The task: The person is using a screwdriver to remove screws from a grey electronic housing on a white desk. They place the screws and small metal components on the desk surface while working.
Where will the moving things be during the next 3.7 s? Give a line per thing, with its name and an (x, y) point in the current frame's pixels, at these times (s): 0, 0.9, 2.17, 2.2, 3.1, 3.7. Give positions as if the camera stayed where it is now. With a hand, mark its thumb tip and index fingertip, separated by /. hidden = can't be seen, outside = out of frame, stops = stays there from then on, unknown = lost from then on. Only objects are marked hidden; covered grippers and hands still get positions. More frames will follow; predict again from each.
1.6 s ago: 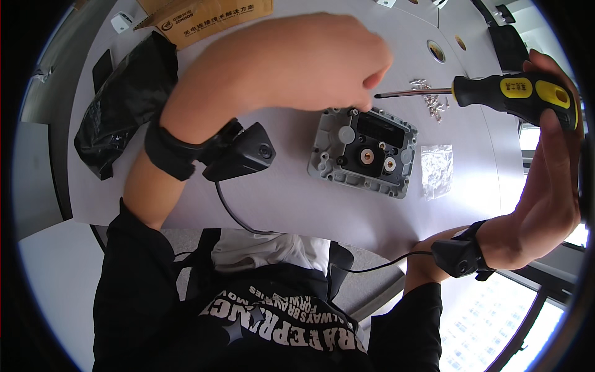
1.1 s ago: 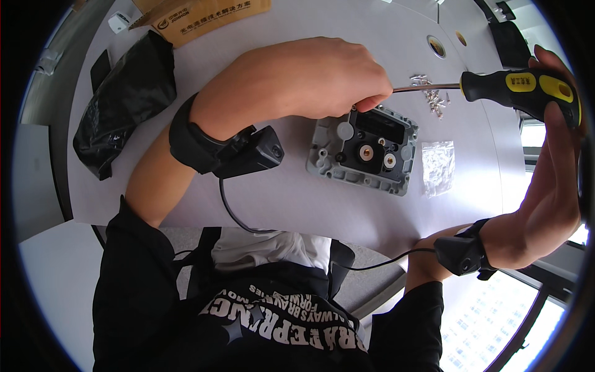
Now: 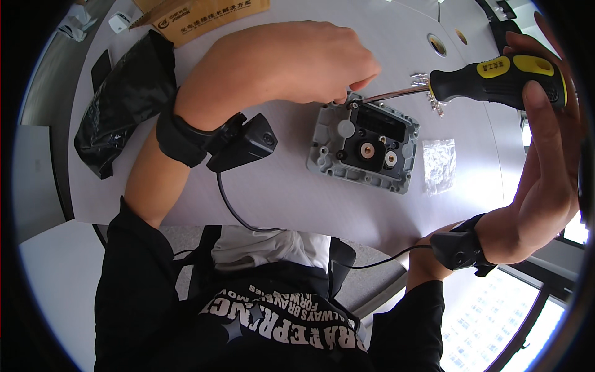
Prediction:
black and yellow screwdriver: hidden hidden (452, 83) (450, 79) (482, 98) (499, 104)
left hand: (336, 84)/(337, 77) (336, 91)/(338, 82) (383, 104)/(368, 90) (384, 103)/(369, 88) (359, 100)/(356, 86) (348, 90)/(352, 86)

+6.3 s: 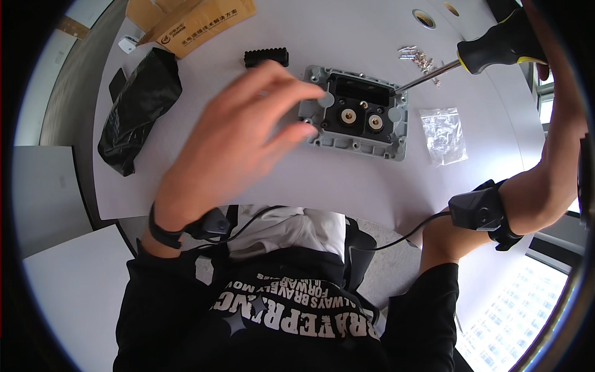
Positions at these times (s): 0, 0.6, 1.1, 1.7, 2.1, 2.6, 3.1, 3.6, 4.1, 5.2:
black and yellow screwdriver: (482, 53) (486, 59) (484, 61) (468, 64) (439, 63) (432, 60) (444, 75) (449, 78) (459, 66) (450, 66)
left hand: (291, 116)/(309, 84) (344, 132)/(360, 98) (350, 130)/(352, 101) (350, 132)/(356, 101) (350, 134)/(358, 102) (347, 136)/(359, 104) (352, 137)/(363, 103) (347, 136)/(362, 101) (459, 72)/(415, 49) (459, 74)/(432, 47)

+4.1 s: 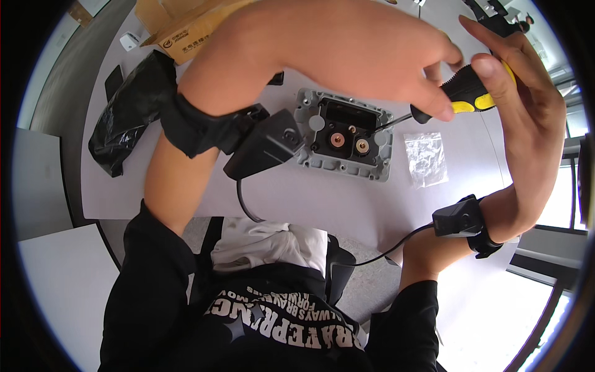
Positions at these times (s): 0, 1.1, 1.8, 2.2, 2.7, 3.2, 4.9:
black and yellow screwdriver: (444, 100) (437, 101) (437, 106) (428, 100) (430, 107) (430, 110) (453, 102)
left hand: (443, 106)/(408, 83) (443, 109)/(423, 82) (465, 133)/(432, 107) (443, 137)/(425, 109) (456, 128)/(428, 100) (457, 129)/(416, 99) (447, 160)/(409, 104)

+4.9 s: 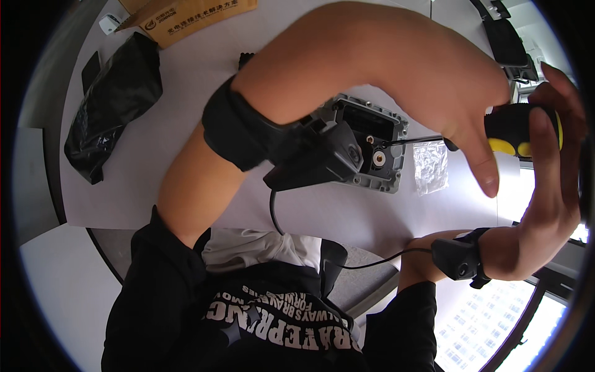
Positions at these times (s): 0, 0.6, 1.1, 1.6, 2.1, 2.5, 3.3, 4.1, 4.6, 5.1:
black and yellow screwdriver: (487, 133) (473, 129) (478, 131) (478, 136) (480, 137) (481, 149) (479, 145) (482, 140) (484, 157) (483, 146)
left hand: (472, 193)/(438, 122) (511, 202)/(478, 145) (496, 167)/(447, 122) (487, 164)/(470, 130) (490, 179)/(450, 135) (491, 170)/(481, 119) (457, 179)/(475, 137) (465, 160)/(462, 132) (490, 176)/(485, 145) (478, 175)/(467, 135)

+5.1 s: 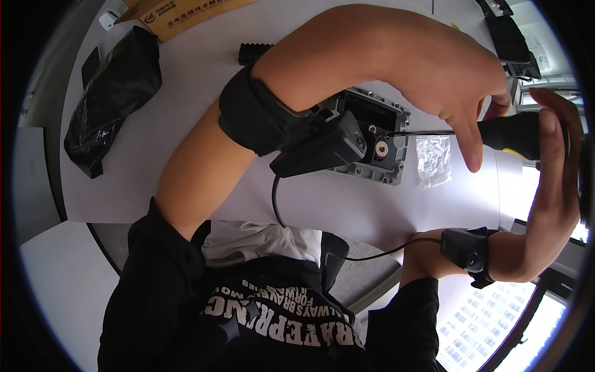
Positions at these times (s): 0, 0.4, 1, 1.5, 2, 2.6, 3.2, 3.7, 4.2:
black and yellow screwdriver: (486, 133) (485, 140) (484, 156) (485, 146) (480, 135) (478, 134) (478, 137) (478, 142) (477, 134)
left hand: (481, 164)/(469, 121) (467, 154)/(475, 128) (485, 159)/(474, 123) (481, 161)/(476, 137) (463, 176)/(471, 124) (467, 159)/(440, 116) (465, 168)/(459, 126) (458, 175)/(464, 124) (444, 163)/(434, 117)
right hand: (530, 149)/(539, 89) (545, 147)/(538, 82) (541, 157)/(543, 91) (540, 150)/(539, 92) (540, 148)/(539, 89) (538, 143)/(539, 89) (537, 143)/(538, 89) (534, 142)/(537, 88) (532, 138)/(538, 97)

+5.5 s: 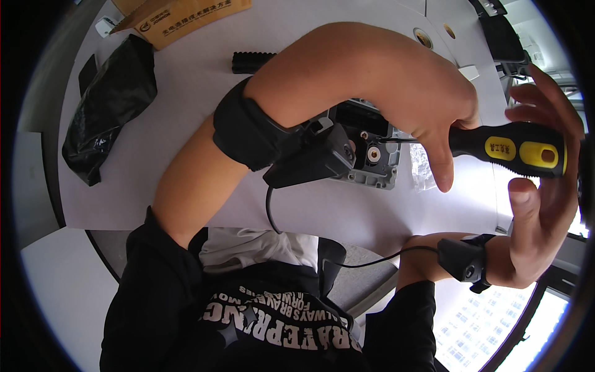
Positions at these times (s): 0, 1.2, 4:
black and yellow screwdriver: (472, 142) (495, 159) hidden
left hand: (437, 190)/(413, 127) (374, 131)/(377, 128) (292, 228)/(291, 220)
right hand: (508, 186)/(530, 72) (523, 179)/(540, 128) unknown

